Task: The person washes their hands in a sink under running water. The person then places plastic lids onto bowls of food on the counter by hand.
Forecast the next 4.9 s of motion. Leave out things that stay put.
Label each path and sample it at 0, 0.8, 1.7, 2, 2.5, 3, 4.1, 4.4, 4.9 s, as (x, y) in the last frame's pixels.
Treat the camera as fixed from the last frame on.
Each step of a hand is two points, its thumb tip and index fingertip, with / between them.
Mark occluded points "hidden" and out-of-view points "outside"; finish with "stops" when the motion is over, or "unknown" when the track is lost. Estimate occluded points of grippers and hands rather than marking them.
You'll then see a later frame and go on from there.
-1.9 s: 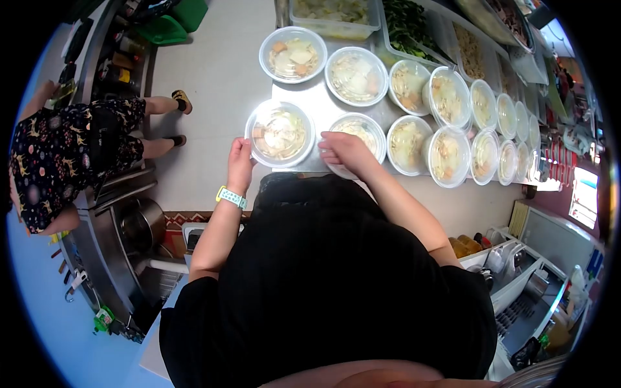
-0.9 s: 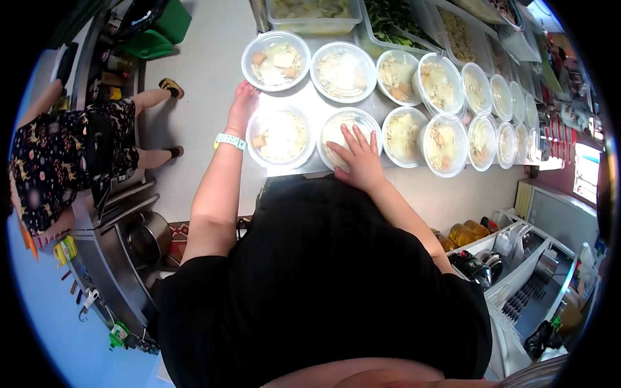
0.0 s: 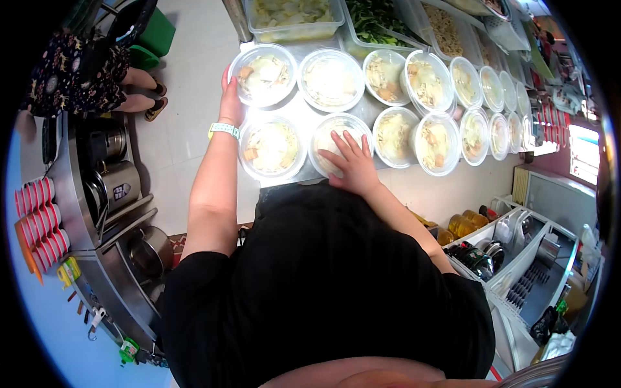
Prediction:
left hand: (234, 77)/(233, 66) (229, 77)/(234, 69) (236, 83)/(238, 73) (237, 83)/(239, 74) (232, 138)/(236, 122) (232, 133)/(231, 121) (244, 105)/(247, 89) stops
right hand: (334, 175)/(322, 152) (361, 98)/(361, 98) (365, 94)/(359, 95) (364, 95)/(360, 93) (372, 118)/(376, 106) (426, 124)/(408, 116) (327, 144)/(325, 121) unknown

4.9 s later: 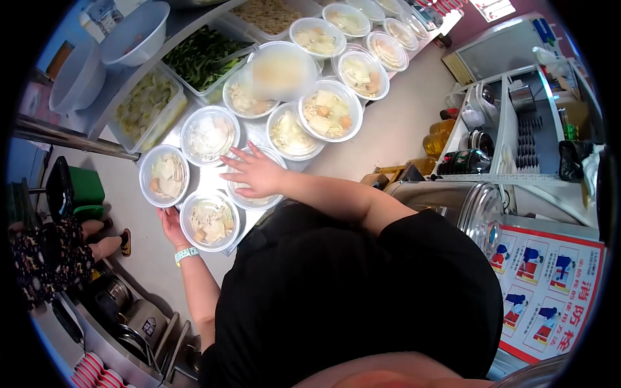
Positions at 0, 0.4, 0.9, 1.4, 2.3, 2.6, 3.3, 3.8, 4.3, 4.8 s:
right hand: (239, 189)/(222, 176) (345, 140)/(336, 139) (344, 115)/(331, 108) (345, 143)/(336, 142) (234, 119)/(228, 118) (207, 80)/(206, 78) (247, 122)/(247, 121) (255, 102)/(253, 102) (256, 111)/(252, 111) (287, 164)/(282, 171)

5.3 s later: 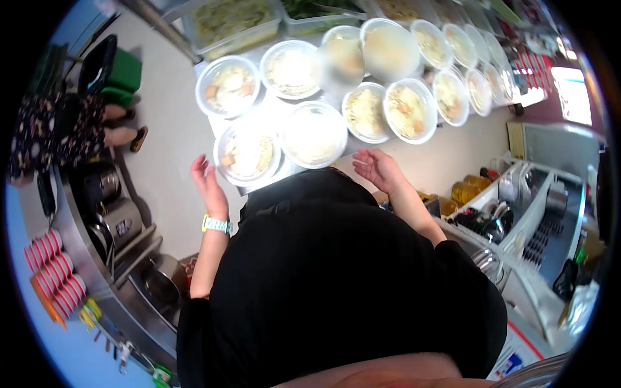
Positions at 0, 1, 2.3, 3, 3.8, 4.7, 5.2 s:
plastic bowl of food: (390, 48) (397, 47) (357, 60) (253, 64) stops
plastic bowl of food: (409, 111) (409, 111) (413, 108) (413, 108) (412, 110) (362, 76) (335, 45)
left hand: (213, 166)/(206, 155) (371, 47)/(373, 51) (332, 80)/(334, 78) (235, 93)/(241, 88) (358, 116)/(353, 103) (328, 71)/(331, 75) (322, 76)/(322, 76)
right hand: (372, 147)/(359, 152) (425, 139)/(414, 148) (399, 118)/(409, 95) (419, 108)/(418, 90) (438, 130)/(438, 121) (397, 78)/(385, 73) (371, 52)/(361, 52)

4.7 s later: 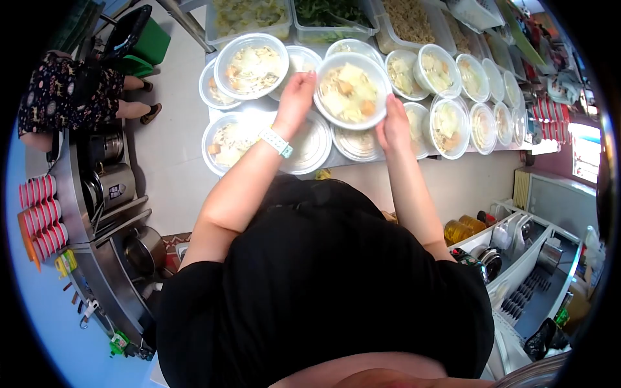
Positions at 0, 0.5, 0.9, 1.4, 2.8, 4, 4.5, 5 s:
plastic bowl of food: (352, 90) (334, 56) stops
plastic bowl of food: (449, 127) (449, 127) (449, 127) (450, 128) (252, 143) (251, 135) (256, 134) (257, 133)
left hand: (316, 79)/(320, 84) (312, 84)/(313, 85) (299, 126)/(296, 117) (299, 172)/(311, 143) (229, 152)/(215, 134) (217, 142)/(219, 138) (218, 157)/(219, 152) (234, 172)/(238, 166)
right hand: (390, 97)/(379, 91) (369, 68)/(360, 66) (442, 148)/(430, 142) (452, 144)/(446, 138) (291, 134)/(280, 130) (288, 126)/(287, 126) (470, 154)/(465, 150) (478, 150)/(477, 142)

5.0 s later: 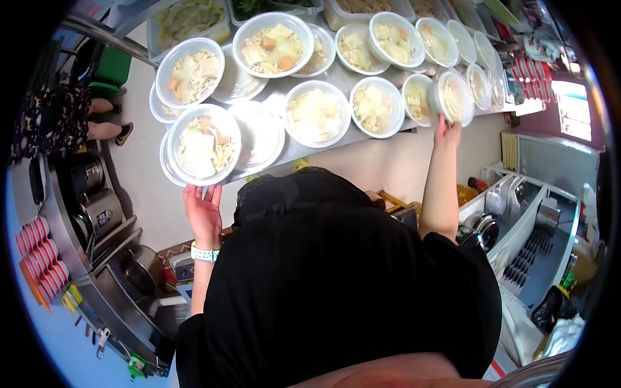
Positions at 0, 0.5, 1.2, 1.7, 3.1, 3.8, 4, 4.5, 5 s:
plastic bowl of food: (453, 98) (357, 81) (340, 42) (340, 35) stops
plastic bowl of food: (396, 40) (396, 40) (396, 40) (396, 40) (422, 39) (323, 121) (290, 119) (285, 115) (283, 116)
left hand: (190, 186)/(195, 179) (193, 187)/(189, 185) (193, 181)/(195, 174) (193, 184)/(198, 175) (343, 78)/(338, 63) (260, 179)/(267, 174) (254, 177)/(260, 170) (191, 189)/(190, 183) (194, 185)/(195, 179)
right hand: (454, 117)/(452, 110) (391, 101)/(380, 92) (366, 64)/(360, 58) (371, 52)/(366, 49) (427, 65)/(429, 67) (364, 131)/(354, 125) (330, 125)/(322, 121) (326, 123)/(316, 121) (355, 120)/(347, 119)

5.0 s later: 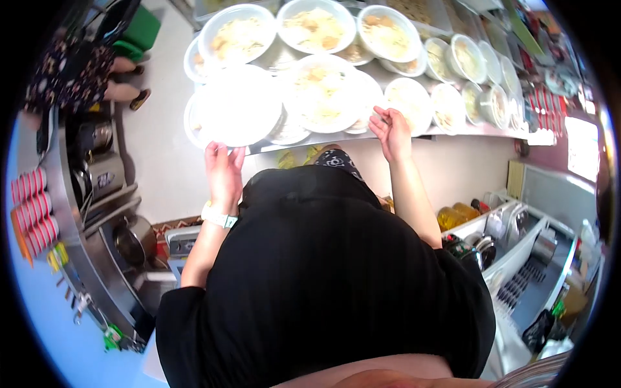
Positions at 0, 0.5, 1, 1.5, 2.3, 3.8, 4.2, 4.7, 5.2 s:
plastic bowl of food: (468, 58) (468, 58) (467, 58) (467, 57) (474, 79) (399, 94) stops
left hand: (221, 145)/(221, 140) (225, 140)/(228, 132) (308, 132)/(297, 125) (383, 140)/(385, 141) (472, 87)/(477, 76) (387, 108)/(383, 98) (388, 125)/(391, 128) (426, 130)/(428, 126) (435, 112)/(432, 92)
right hand: (391, 111)/(383, 109) (463, 99)/(455, 95) (474, 80)/(466, 76) (474, 78)/(468, 74) (480, 103)/(474, 96) (427, 97)/(418, 101) (487, 121)/(480, 116) (502, 127)/(497, 121) (506, 132)/(500, 126)

